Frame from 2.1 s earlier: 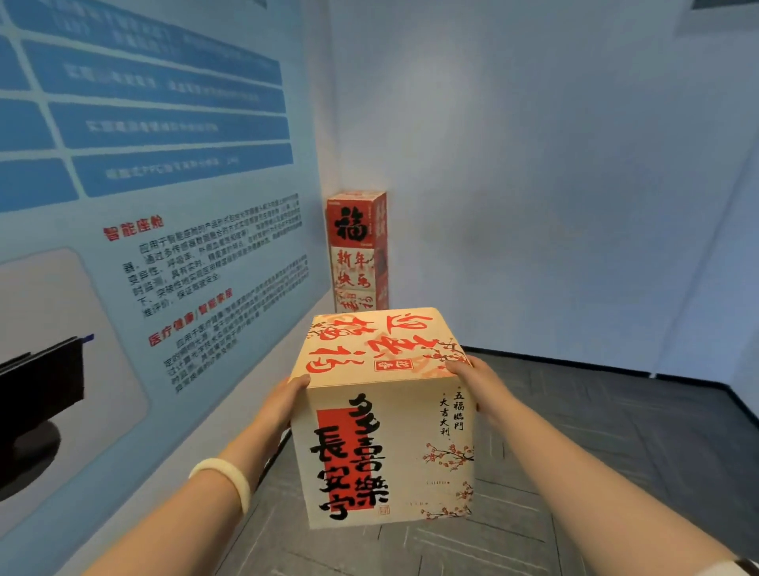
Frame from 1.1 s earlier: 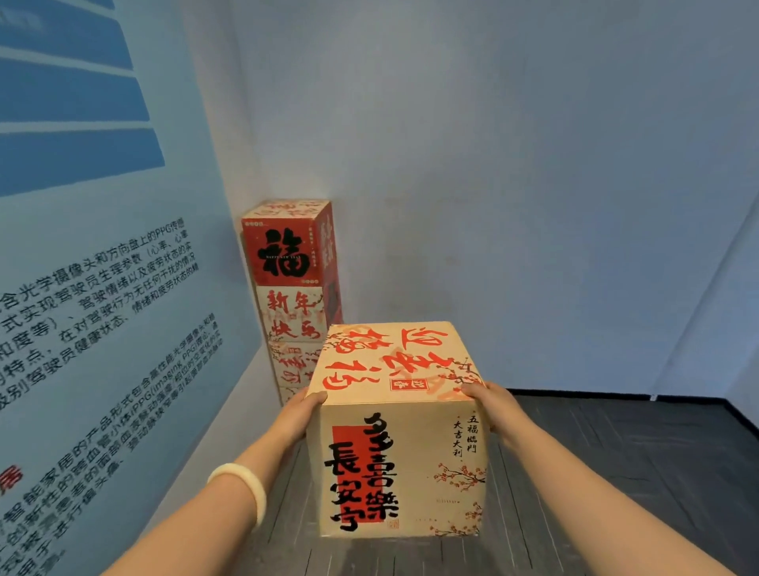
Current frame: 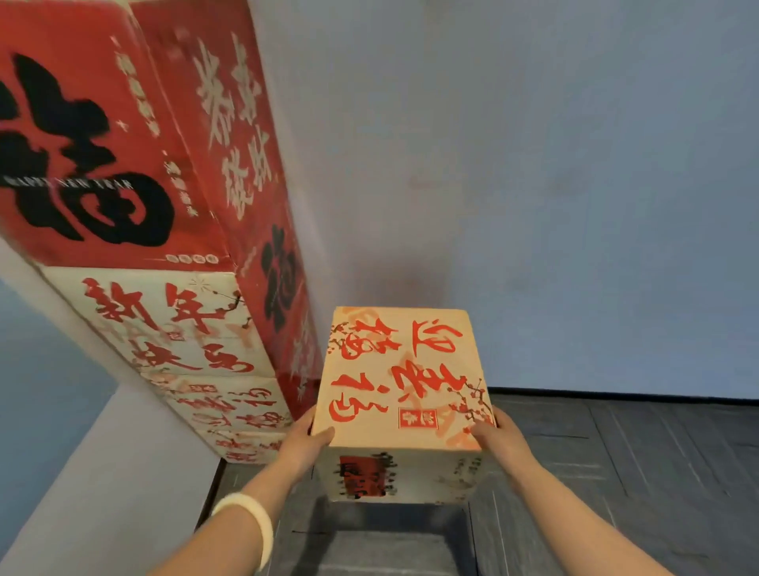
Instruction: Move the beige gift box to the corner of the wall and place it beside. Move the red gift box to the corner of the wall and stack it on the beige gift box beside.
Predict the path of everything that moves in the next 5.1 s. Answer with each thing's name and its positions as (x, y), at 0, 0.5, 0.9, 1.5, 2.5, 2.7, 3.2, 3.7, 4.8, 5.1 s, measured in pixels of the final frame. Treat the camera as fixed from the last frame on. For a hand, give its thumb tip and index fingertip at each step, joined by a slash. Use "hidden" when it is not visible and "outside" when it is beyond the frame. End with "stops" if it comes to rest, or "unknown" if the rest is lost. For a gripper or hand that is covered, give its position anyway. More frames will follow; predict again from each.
beige gift box with calligraphy: (401, 401) (361, 429) (358, 419) (349, 422) (344, 426) (345, 427) (346, 427) (355, 413) stops
left hand: (335, 431)/(331, 407) (328, 438)/(324, 425) (327, 432)/(323, 417) (330, 450)/(311, 439) (314, 461)/(298, 444) (311, 463)/(297, 445) (311, 462)/(302, 441) (319, 462)/(314, 446) outside unknown
right hand: (474, 429)/(469, 414) (405, 432)/(407, 428) (403, 426)/(406, 423) (394, 419)/(396, 416) (390, 420)/(391, 418) (390, 420)/(391, 419) (389, 422)/(398, 417) (394, 431)/(411, 423) outside unknown

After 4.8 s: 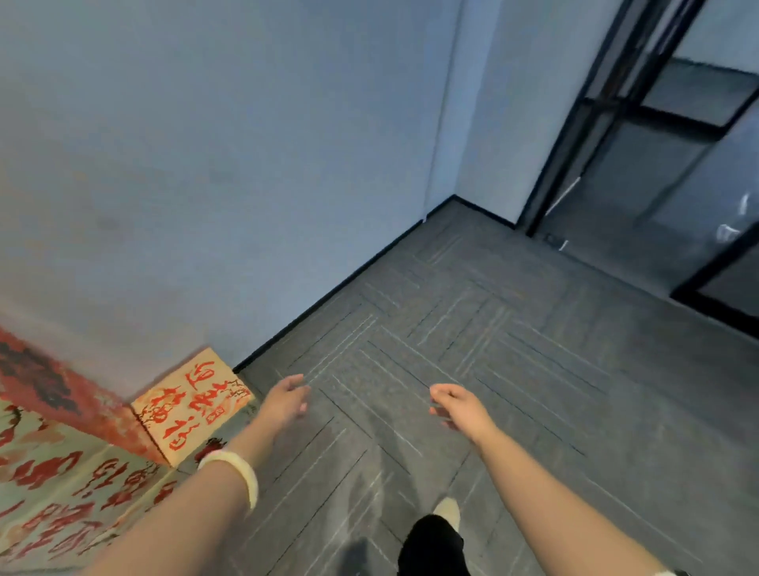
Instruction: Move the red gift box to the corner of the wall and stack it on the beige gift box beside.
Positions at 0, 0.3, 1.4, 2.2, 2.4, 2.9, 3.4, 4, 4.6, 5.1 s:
left hand: (310, 391)/(305, 378) (492, 407)/(489, 393) outside outside outside outside outside outside outside unknown
right hand: (431, 390)/(428, 391) (627, 457)/(625, 454) outside unknown

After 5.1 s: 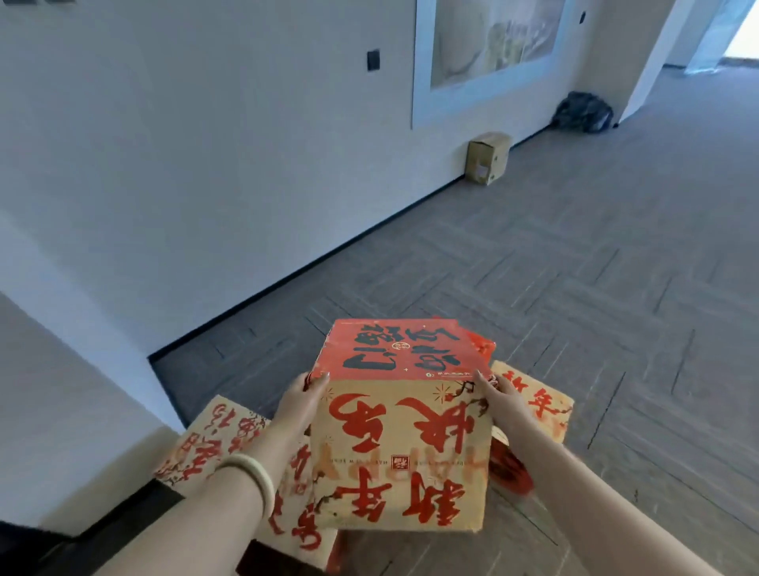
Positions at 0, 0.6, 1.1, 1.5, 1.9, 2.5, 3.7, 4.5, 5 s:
red-topped gift box with beige side: (401, 422) outside hidden hidden hidden hidden hidden hidden hidden
left hand: (330, 366)/(322, 372) outside unknown
right hand: (470, 365)/(480, 373) (30, 455)/(96, 452) unknown

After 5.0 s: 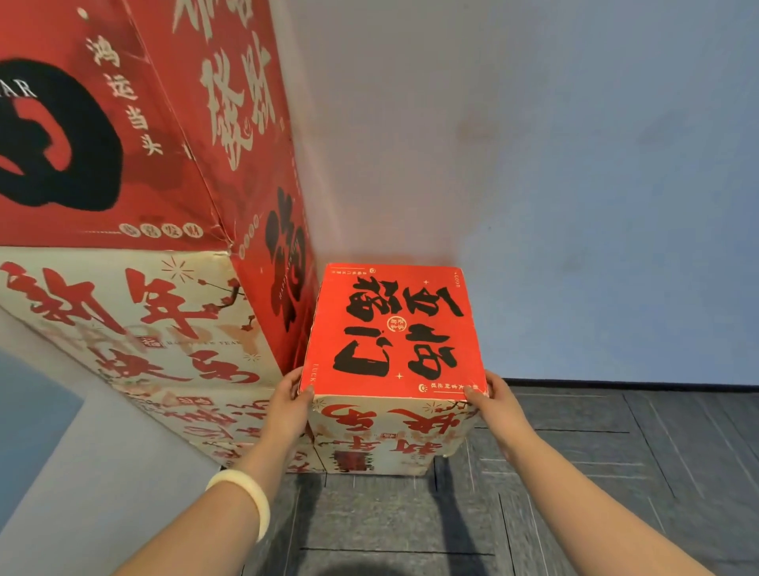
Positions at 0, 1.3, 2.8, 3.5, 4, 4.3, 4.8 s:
red-topped gift box with beige side: (394, 354) (395, 372) (392, 360) stops
left hand: (313, 385)/(311, 364) (325, 460)/(315, 437) (321, 463)/(312, 437) stops
right hand: (464, 386)/(470, 371) (429, 458)/(443, 432) (423, 451)/(434, 433) stops

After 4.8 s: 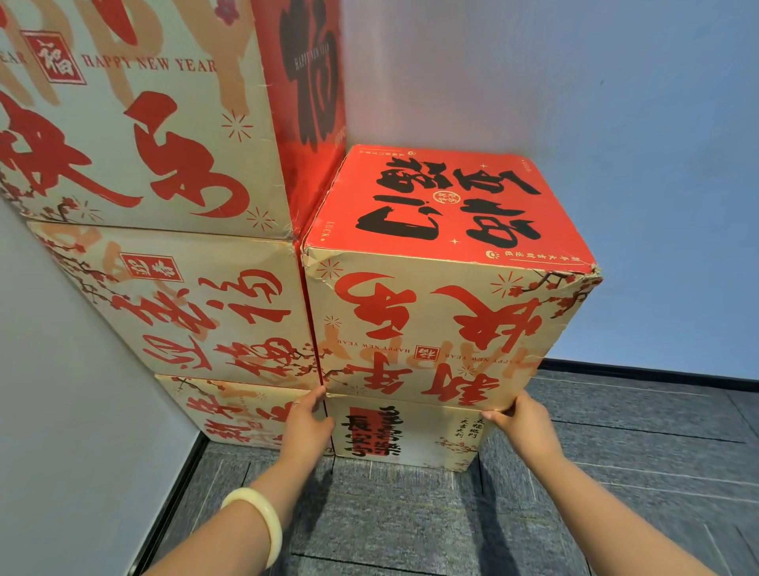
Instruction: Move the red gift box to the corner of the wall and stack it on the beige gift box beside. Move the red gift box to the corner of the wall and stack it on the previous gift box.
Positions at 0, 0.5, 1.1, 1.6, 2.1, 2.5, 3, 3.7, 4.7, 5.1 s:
red-topped gift box with beige side: (442, 276) (443, 274) (424, 272) stops
left hand: (329, 422)/(325, 384) (333, 422)/(324, 386) (378, 420)/(369, 397) outside/(742, 307) unknown
right hand: (483, 413)/(495, 396) (485, 412)/(496, 397) (522, 431)/(538, 407) outside unknown

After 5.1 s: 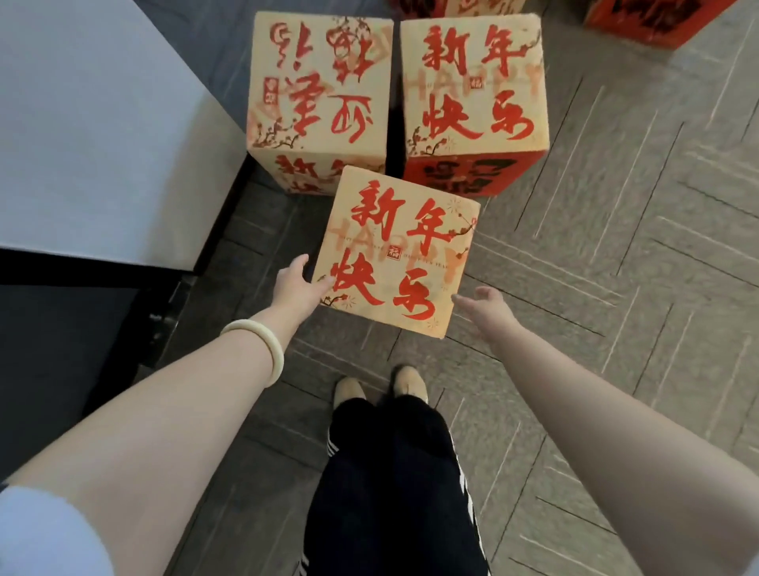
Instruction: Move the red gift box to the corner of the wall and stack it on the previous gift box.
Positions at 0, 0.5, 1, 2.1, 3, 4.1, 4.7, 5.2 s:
red gift box with beige top: (396, 252) (398, 250) (448, 213) outside hidden hidden hidden hidden
left hand: (334, 276)/(306, 254) (342, 278)/(327, 273) (378, 231)/(354, 225) unknown
right hand: (452, 293)/(478, 290) (431, 299)/(447, 296) (532, 281)/(548, 275) unknown

